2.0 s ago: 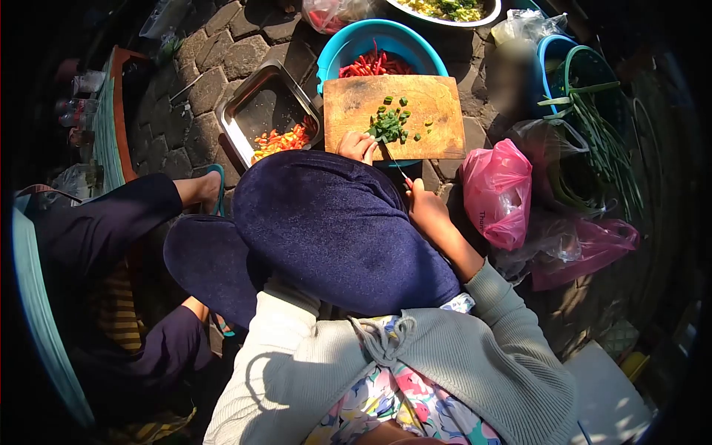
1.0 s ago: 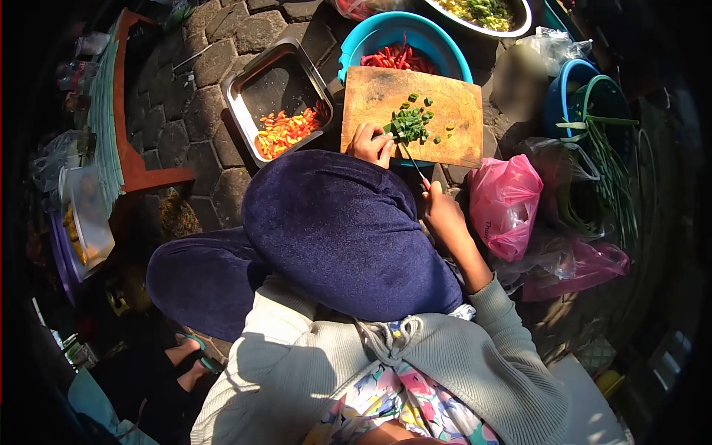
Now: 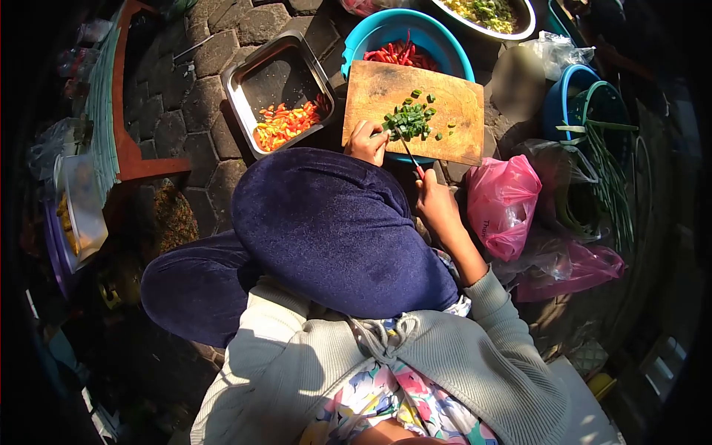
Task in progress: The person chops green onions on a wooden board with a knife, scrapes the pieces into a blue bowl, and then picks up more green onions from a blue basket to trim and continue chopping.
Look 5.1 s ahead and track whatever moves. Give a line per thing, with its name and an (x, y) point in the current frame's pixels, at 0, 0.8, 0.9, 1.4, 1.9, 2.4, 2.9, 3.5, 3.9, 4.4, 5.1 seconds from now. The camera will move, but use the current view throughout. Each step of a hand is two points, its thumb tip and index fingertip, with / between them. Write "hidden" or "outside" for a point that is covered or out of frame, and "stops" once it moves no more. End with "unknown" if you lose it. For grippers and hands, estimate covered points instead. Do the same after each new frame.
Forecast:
red-handled knife: (415, 162) (414, 164) (405, 157) (406, 166) (397, 157) (407, 167) (401, 157) (410, 170) (392, 153) (406, 159) (406, 171)
left hand: (386, 140)/(388, 134) (383, 141)/(382, 137) (382, 141)/(382, 136) (382, 141)/(381, 139) (378, 144)/(378, 139) (378, 142)/(378, 138) (377, 142)/(377, 137) (376, 144)/(376, 139) stops
right hand: (418, 184)/(428, 183) (418, 188)/(426, 185) (410, 177)/(420, 175) (411, 188)/(420, 187) (399, 175)/(410, 172) (413, 188)/(422, 188) (407, 176)/(417, 173) (416, 189)/(425, 188) (399, 172)/(409, 170) (413, 178)/(422, 175) (413, 188)/(422, 187)

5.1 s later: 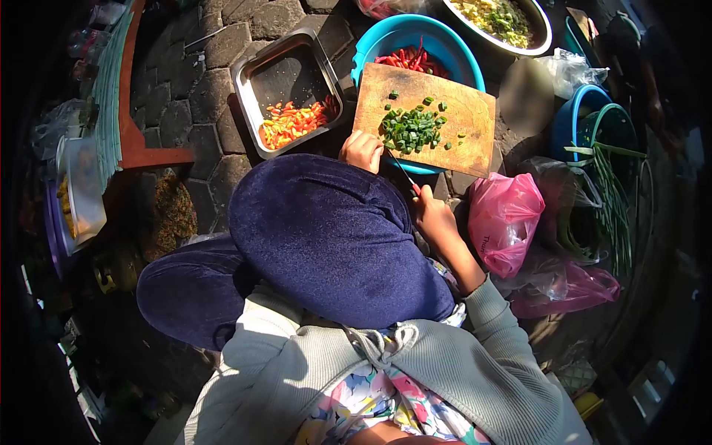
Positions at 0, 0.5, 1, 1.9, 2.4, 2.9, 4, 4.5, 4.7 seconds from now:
wooden cutting board: (425, 119) (424, 119) (425, 119) (552, 34) (571, 18) (580, 24) (457, 66) (413, 93) (416, 94)
red-handled knife: (411, 181) (499, 165) (505, 160) (613, 93) (613, 22) (618, 45) (561, 123) (503, 137) (499, 134)
chopped green onions: (411, 128) (415, 126) (411, 127) (537, 24) (508, 26) stops
left hand: (379, 149)/(378, 146) (397, 139)/(399, 132) (341, 121)/(339, 113) (336, 119)/(333, 118) (341, 122)/(339, 123) (396, 151)/(381, 163) (396, 148)/(358, 118) (354, 121)/(339, 115) (354, 117)/(343, 107)
right hand: (416, 199)/(425, 198) (484, 170)/(495, 164) (483, 159)/(483, 164) (599, 70)/(596, 73) (589, 21)/(596, 26) (598, 34)/(607, 39) (534, 111)/(533, 111) (477, 130)/(484, 128) (476, 135)/(488, 132)

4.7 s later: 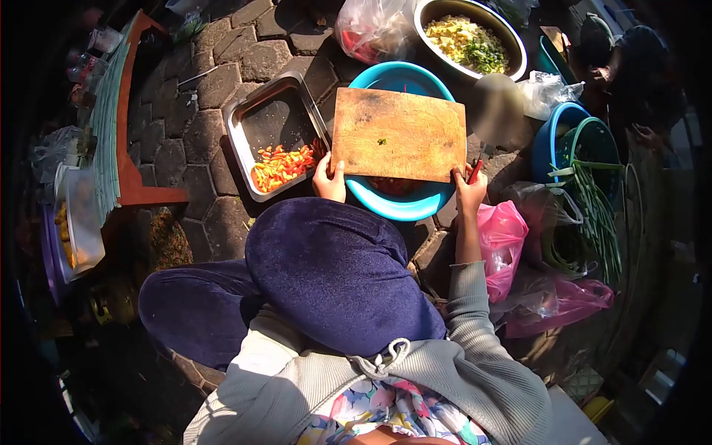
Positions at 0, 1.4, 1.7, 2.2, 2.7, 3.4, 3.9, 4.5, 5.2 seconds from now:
red-handled knife: (478, 166) (447, 215) (432, 233) stops
bunch of whole green onions: hidden hidden hidden hidden hidden hidden (578, 169) (612, 158) (624, 166)
left hand: (340, 161)/(329, 152) (290, 117)/(283, 107) (257, 126)/(252, 115) (193, 192)/(194, 177) (218, 192)/(218, 174) (181, 215)/(179, 203) (186, 219)/(186, 208) (195, 199)/(198, 185) (187, 212)/(189, 195)
right hand: (457, 169)/(468, 165) (435, 239)/(458, 223) (560, 147)/(567, 141) (565, 162)/(568, 154) (580, 196)/(571, 186) (567, 164)/(571, 155) (571, 173)/(572, 166) (605, 157)/(610, 156) (620, 172)/(624, 164)

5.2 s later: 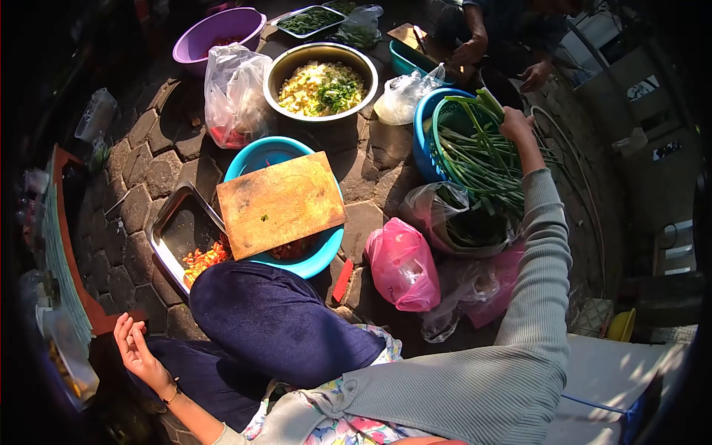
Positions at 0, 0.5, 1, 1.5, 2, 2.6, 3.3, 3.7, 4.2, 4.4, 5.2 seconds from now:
bunch of whole green onions: (504, 119) (513, 121) (525, 131) (382, 196) (274, 252) (294, 248) (279, 260) (259, 270) (259, 270) (259, 269) (263, 284)
left hand: (134, 329)/(131, 317) (134, 329)/(132, 318) (139, 326)/(136, 314) (333, 227)/(291, 177) (250, 224)/(247, 214) (246, 237)/(248, 229) (234, 239)/(238, 217) (217, 266)/(249, 216) (244, 283)/(261, 254) (249, 280)/(264, 262) (274, 302)/(252, 259)
right hand: (502, 127)/(504, 117) (493, 132)/(510, 120) (501, 110)/(511, 122) (331, 208)/(340, 171) (258, 252)/(257, 220) (276, 208)/(266, 186) (255, 220)/(254, 210) (234, 258)/(239, 238) (239, 262)/(241, 224) (235, 273)/(239, 225) (263, 322)/(262, 239)

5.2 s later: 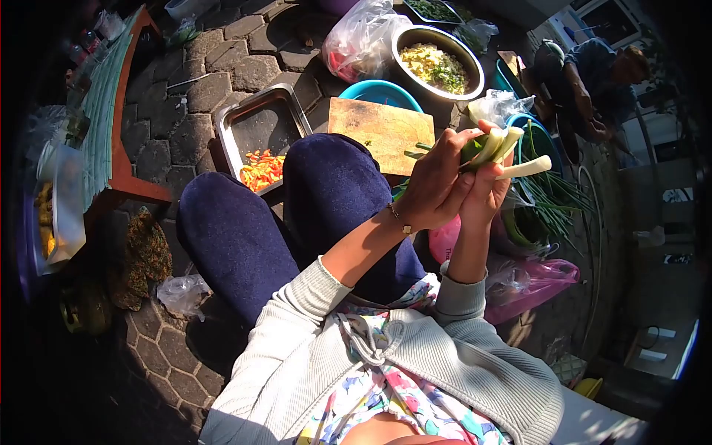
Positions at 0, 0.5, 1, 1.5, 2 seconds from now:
bunch of whole green onions: (481, 152) (475, 155) (458, 152) (453, 152) (448, 155)
right hand: (498, 169)/(485, 126) (486, 178)/(471, 123) (491, 142)/(485, 103) (466, 138)/(466, 116) (458, 144)/(454, 124)

